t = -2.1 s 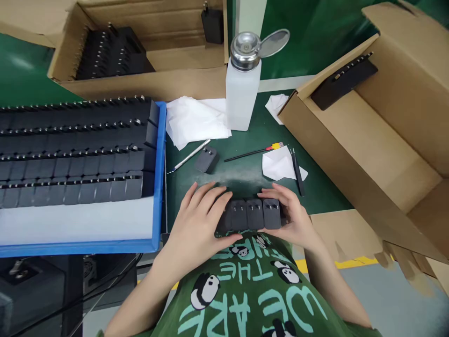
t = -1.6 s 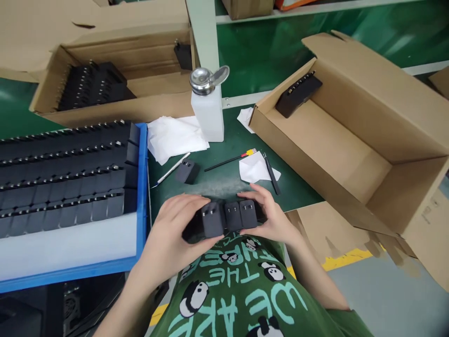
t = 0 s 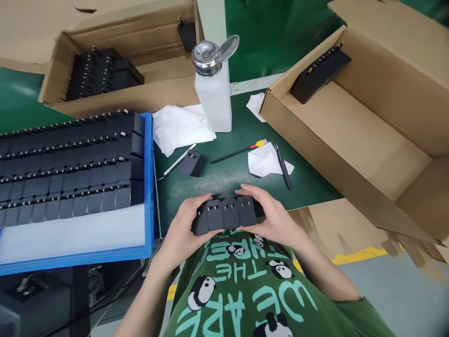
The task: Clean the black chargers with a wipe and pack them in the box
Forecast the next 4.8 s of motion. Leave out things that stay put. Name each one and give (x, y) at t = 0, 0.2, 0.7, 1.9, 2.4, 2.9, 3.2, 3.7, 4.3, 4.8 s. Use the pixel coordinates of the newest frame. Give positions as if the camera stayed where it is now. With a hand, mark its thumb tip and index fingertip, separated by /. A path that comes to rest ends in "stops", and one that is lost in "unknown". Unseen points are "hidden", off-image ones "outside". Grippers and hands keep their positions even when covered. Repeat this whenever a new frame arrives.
pair of black chargers: (208, 216) (207, 216) (207, 217) (207, 217) (207, 217) (207, 217) (218, 216) (220, 216) (221, 215) (210, 214)
white wipe: (267, 161) (267, 161) (264, 148) (239, 95) (241, 96) (278, 168) (260, 202) (249, 214) (250, 207) (277, 169)
white pump bottle with metal cap: (213, 91) (213, 91) (213, 91) outside (217, 35) (224, 94) (222, 89) stops
left hand: (216, 224)/(210, 195) (220, 230)/(211, 195) (187, 215)/(174, 191) (183, 14)/outside (204, 63)/(200, 17) (233, 112)/(217, 78) (228, 232)/(221, 186) (225, 219)/(227, 200) (229, 221)/(226, 199) (238, 253)/(253, 242)
right hand: (237, 228)/(240, 185) (253, 223)/(260, 179) (264, 151)/(263, 153) (269, 54)/(252, 60) (267, 52)/(253, 60) (290, 171)/(282, 168) (273, 213)/(262, 204) (238, 236)/(227, 225) (265, 223)/(249, 208) (287, 176)/(277, 169)

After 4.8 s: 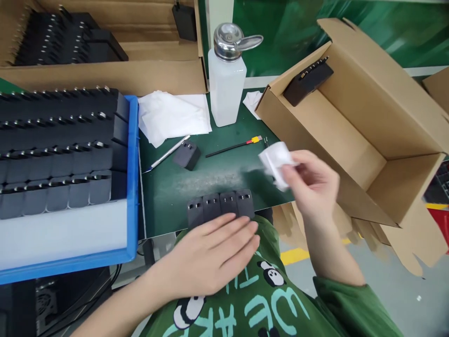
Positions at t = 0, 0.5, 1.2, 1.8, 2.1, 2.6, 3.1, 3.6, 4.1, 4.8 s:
white wipe: (276, 163) (244, 189) (236, 191) (236, 188) (248, 184) (255, 187) (227, 187) (228, 186) (240, 187) (188, 199)
left hand: (238, 247)/(254, 234) (241, 233)/(259, 222) (244, 233)/(259, 221) (243, 228)/(257, 219) (245, 228)/(258, 220) (243, 227)/(258, 219) (241, 230)/(258, 218) (239, 230)/(258, 217) (242, 233)/(259, 217) (241, 234)/(258, 219)
right hand: (287, 168)/(280, 161) (248, 182)/(241, 201) (235, 183)/(236, 202) (249, 186)/(232, 200) (262, 183)/(252, 195) (267, 187)/(255, 197) (237, 187)/(222, 192) (246, 188)/(226, 193) (252, 183)/(237, 192) (194, 181)/(194, 212)

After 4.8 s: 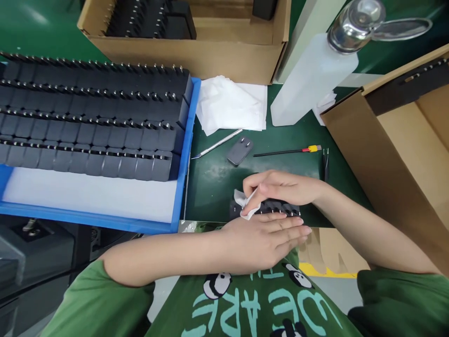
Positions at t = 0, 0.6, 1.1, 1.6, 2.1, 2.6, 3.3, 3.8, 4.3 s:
pair of black chargers: (237, 210) (237, 211) (243, 208) (245, 207) (252, 219) (253, 219) hidden hidden hidden
pair of black chargers: (281, 209) (281, 210) (280, 210) (281, 209) (282, 220) (283, 217) (283, 222) (286, 222) (289, 219)
white wipe: (246, 202) (248, 201) (265, 196) (336, 196) (290, 204) (296, 207) (295, 224) (300, 216) (295, 231)
left hand: (284, 249)/(304, 238) (282, 249)/(302, 237) (284, 248)/(305, 237) (286, 258)/(311, 248) (263, 234)/(267, 194) (261, 226)/(267, 200) (283, 224)/(289, 201) (284, 223)/(288, 202) (291, 225)/(292, 201)
right hand: (262, 188)/(245, 215) (259, 193)/(245, 211) (275, 198)/(258, 211) (377, 182)/(337, 197) (304, 206)/(298, 203) (307, 202)/(307, 210) (293, 221)/(303, 234) (299, 221)/(309, 237) (289, 239)/(299, 253)

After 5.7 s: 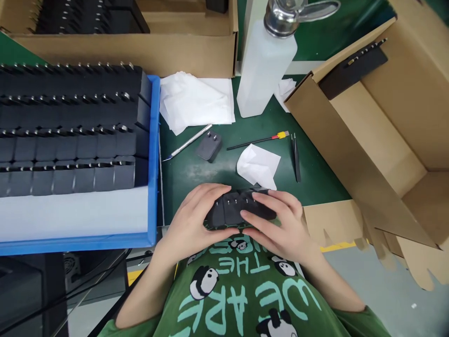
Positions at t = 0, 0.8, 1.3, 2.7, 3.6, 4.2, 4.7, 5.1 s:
pair of black chargers: (220, 212) (227, 210) (227, 210) (202, 220) (191, 225) (167, 241) (175, 228) (176, 227)
pair of black chargers: (257, 205) (259, 207) (258, 206) (286, 211) (295, 223) (245, 216) (253, 233) (267, 263)
left hand: (237, 225)/(231, 190) (235, 218)/(235, 193) (237, 219)/(237, 194) (134, 218)/(212, 174) (122, 221)/(210, 180) (66, 248)/(193, 183) (114, 280)/(180, 187) (142, 273)/(177, 183)
right hand: (247, 221)/(244, 212) (253, 219)/(247, 223) (255, 217)/(244, 224) (337, 189)/(265, 170) (296, 254)/(284, 188) (229, 224)/(231, 184) (232, 243)/(211, 259) (225, 227)/(219, 239)

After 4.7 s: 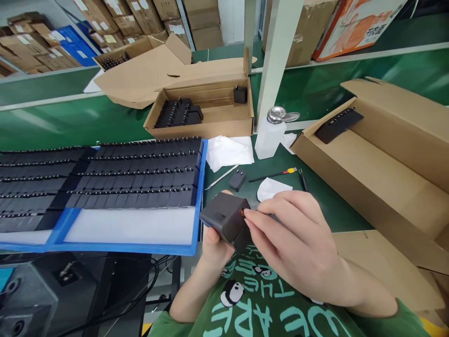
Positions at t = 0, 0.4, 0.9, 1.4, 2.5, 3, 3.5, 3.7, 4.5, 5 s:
pair of black chargers: (226, 219) (227, 218) (228, 220) (228, 222) hidden (225, 227) (234, 223) (238, 225) (237, 234) (241, 238)
black tweezers: (304, 181) (304, 181) (304, 181) (304, 181) (304, 181) (304, 181) (305, 182) (325, 187) (326, 245) (324, 248)
left hand: (206, 232)/(225, 200) (218, 229)/(224, 197) (210, 229)/(226, 199) (219, 242)/(229, 204) unknown
right hand: (258, 219)/(250, 219) (255, 210)/(251, 219) (262, 216)/(257, 221) (259, 217)/(255, 224) (260, 224)/(256, 228) (263, 226)/(265, 237) (305, 187)/(304, 180) (323, 189)/(317, 184) (300, 247)/(299, 236) (300, 249)/(298, 249)

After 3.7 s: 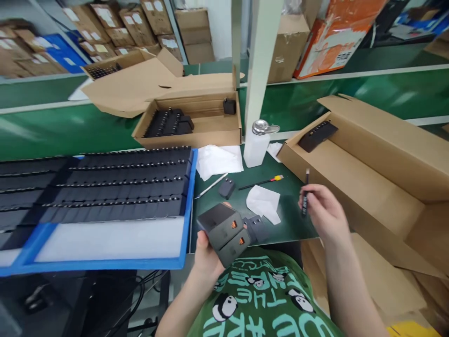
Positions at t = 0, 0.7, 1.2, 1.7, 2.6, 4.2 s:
pair of black chargers: (224, 233) (224, 242) (227, 246) (225, 250) (226, 253) (227, 255)
black tweezers: (306, 193) (294, 246) (291, 251) (286, 255) (291, 273) (286, 259)
left hand: (198, 231)/(225, 209) (199, 220)/(237, 217) (201, 223)/(243, 228) (198, 226)/(245, 227) (201, 229)/(245, 219) (201, 231)/(251, 220)
right hand: (305, 194)/(299, 190) (278, 250)/(272, 239) (278, 252)/(270, 251) (275, 254)/(268, 254) (282, 264)/(270, 268) (275, 257)/(273, 260)

